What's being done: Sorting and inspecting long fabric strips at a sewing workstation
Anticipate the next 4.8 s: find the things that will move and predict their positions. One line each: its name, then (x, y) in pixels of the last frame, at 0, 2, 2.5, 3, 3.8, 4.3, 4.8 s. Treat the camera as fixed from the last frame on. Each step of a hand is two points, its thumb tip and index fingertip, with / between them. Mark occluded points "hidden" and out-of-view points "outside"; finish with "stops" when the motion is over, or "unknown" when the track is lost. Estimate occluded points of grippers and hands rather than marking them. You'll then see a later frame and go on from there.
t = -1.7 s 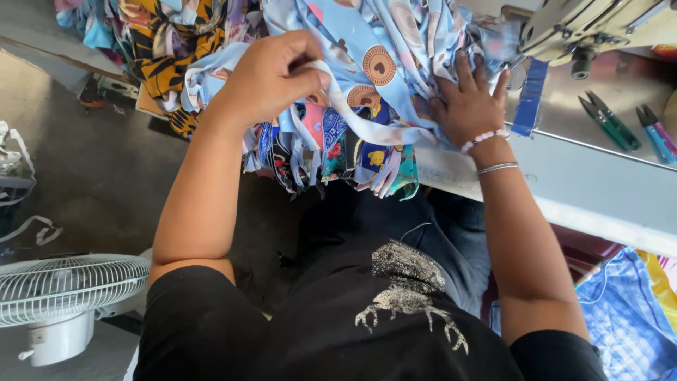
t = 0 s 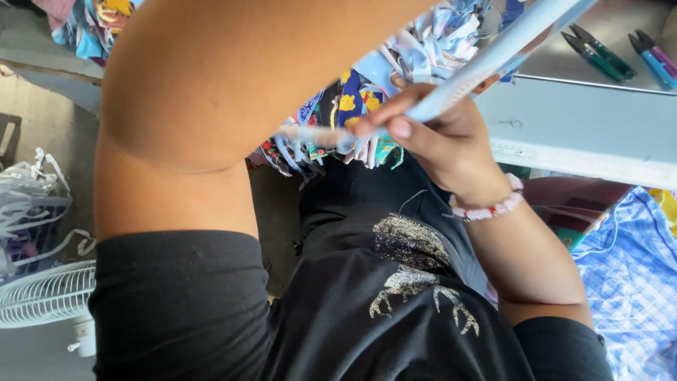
long light blue printed fabric strip: (465, 79) (494, 154) (507, 151) (556, 171) (569, 172) (589, 218) (608, 203)
right hand: (401, 123)/(383, 113) (620, 202)/(637, 182) (507, 9)/(503, 33) (591, 168)/(595, 184) unknown

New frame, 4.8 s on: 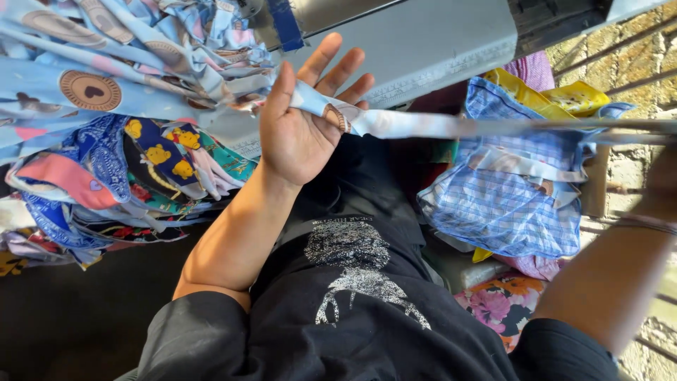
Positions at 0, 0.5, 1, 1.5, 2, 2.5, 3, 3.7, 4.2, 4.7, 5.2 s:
long light blue printed fabric strip: (434, 126) (329, 145) (346, 132) (331, 187) (317, 206) (311, 218) (295, 220) (283, 101) (418, 111) (429, 157) (379, 129)
dark green thread snips: outside outside outside outside outside (288, 191) (299, 169) (400, 10) stops
left hand: (287, 65)/(337, 41) (382, 141)/(395, 77) (269, 118)/(295, 103) (295, 179)/(312, 161) (311, 206)/(321, 194) (315, 209)/(313, 206) (304, 211)/(311, 208) (288, 142)/(321, 102) (239, 50)/(291, 7) (333, 87)/(349, 55) (404, 132)/(398, 66)

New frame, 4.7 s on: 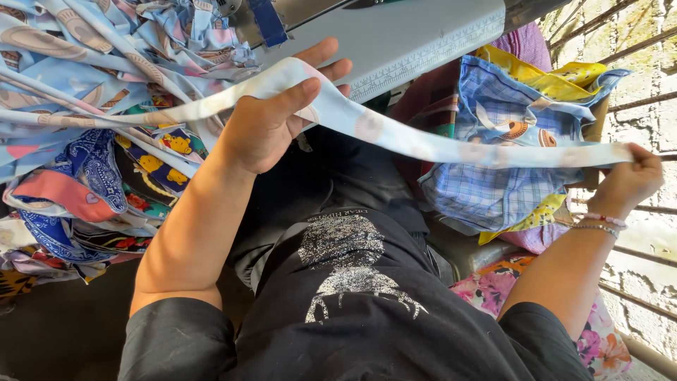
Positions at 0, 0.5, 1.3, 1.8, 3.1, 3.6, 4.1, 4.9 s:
long light blue printed fabric strip: (423, 146) (368, 122) (424, 140) (367, 143) (403, 124) (384, 150) (397, 132) (333, 121)
left hand: (313, 83)/(329, 48) (388, 123)/(379, 56) (215, 48)/(252, 13) (234, 62)/(261, 9) (151, 77)/(198, 26) (154, 74)/(203, 21) (210, 57)/(251, 12) (260, 64)/(294, 18)
right hand: (626, 162)/(637, 146) (406, 106)/(426, 74) (670, 162)/(650, 148) (468, 150)/(470, 130) unknown

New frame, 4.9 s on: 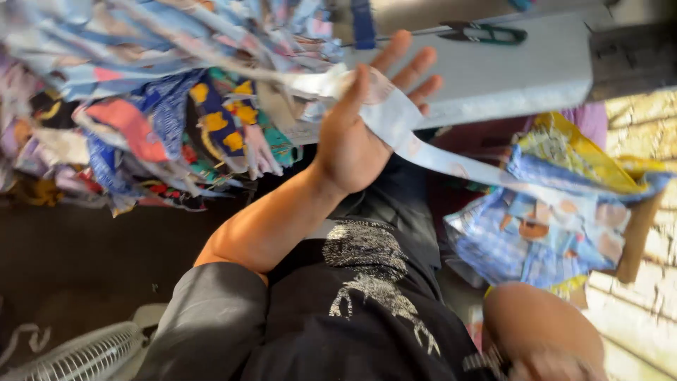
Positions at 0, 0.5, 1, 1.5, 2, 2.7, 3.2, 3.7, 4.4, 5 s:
long light blue printed fabric strip: (407, 143) (383, 127) (399, 142) (458, 135) (450, 198) (434, 181) (436, 143) (433, 165) (448, 155) (478, 168)
left hand: (362, 70)/(403, 38) (346, 67)/(397, 33) (367, 94)/(416, 62) (356, 84)/(397, 53) (339, 74)/(376, 62) (363, 93)/(397, 79) (427, 233)/(465, 238) (401, 367)/(421, 363) (411, 179)/(436, 150) (419, 188)/(440, 207)

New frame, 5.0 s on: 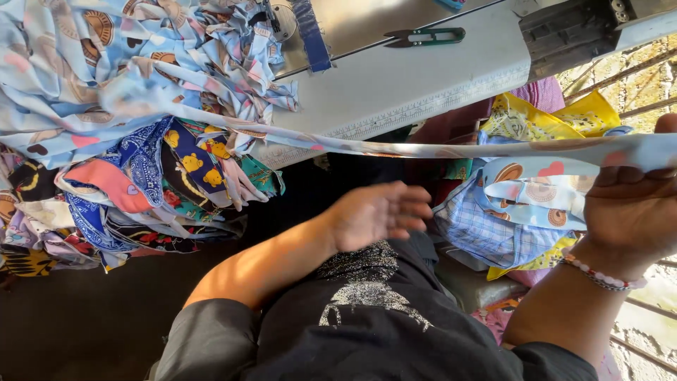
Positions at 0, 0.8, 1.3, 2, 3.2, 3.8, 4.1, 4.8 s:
long light blue printed fabric strip: (455, 150) (486, 152) (475, 129) (461, 149) (454, 140) (444, 176) (428, 160) (493, 156)
left hand: (401, 180)/(425, 194) (448, 128)/(460, 133) (363, 115)/(385, 101) (378, 102)/(406, 95) (298, 90)/(341, 68) (359, 95)/(394, 85) (385, 96)/(418, 81) (463, 150)/(476, 133)
right hand: outside/(672, 130) (568, 171)/(601, 124) (655, 158)/(651, 142) (595, 167)/(584, 170) (658, 139)/(631, 118) (571, 166)/(579, 196) (383, 187)/(388, 166) (596, 139)/(584, 95)

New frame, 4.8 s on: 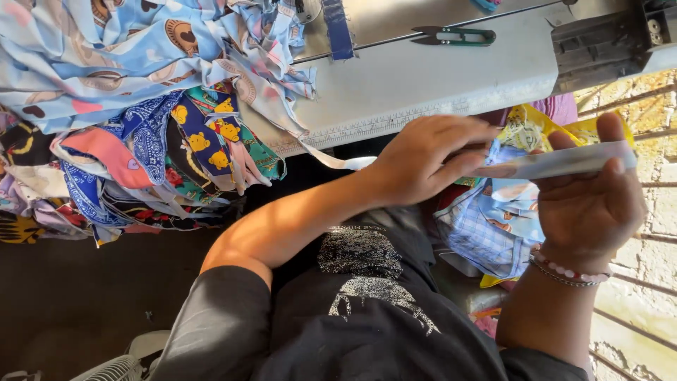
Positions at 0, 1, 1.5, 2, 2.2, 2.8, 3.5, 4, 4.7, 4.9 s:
long light blue printed fabric strip: (508, 169) (509, 157) (489, 160) (449, 152) (465, 147) (513, 189) (435, 165) (394, 156) (485, 176) (514, 176)
left hand: (481, 160)/(495, 144) (427, 170)/(414, 164) (453, 158)/(444, 146) (421, 155)/(411, 148) (398, 144)/(387, 145) (457, 183)/(452, 181) (419, 166)/(416, 160) unknown
right hand: (614, 163)/(606, 117) (662, 159)/(676, 144) (543, 173)/(535, 193) (508, 150)/(486, 131) (577, 157)/(554, 139) (624, 209)/(608, 203) (477, 166)/(460, 153) (498, 165)/(486, 155) (643, 193)/(634, 191) (672, 192)/(663, 192)

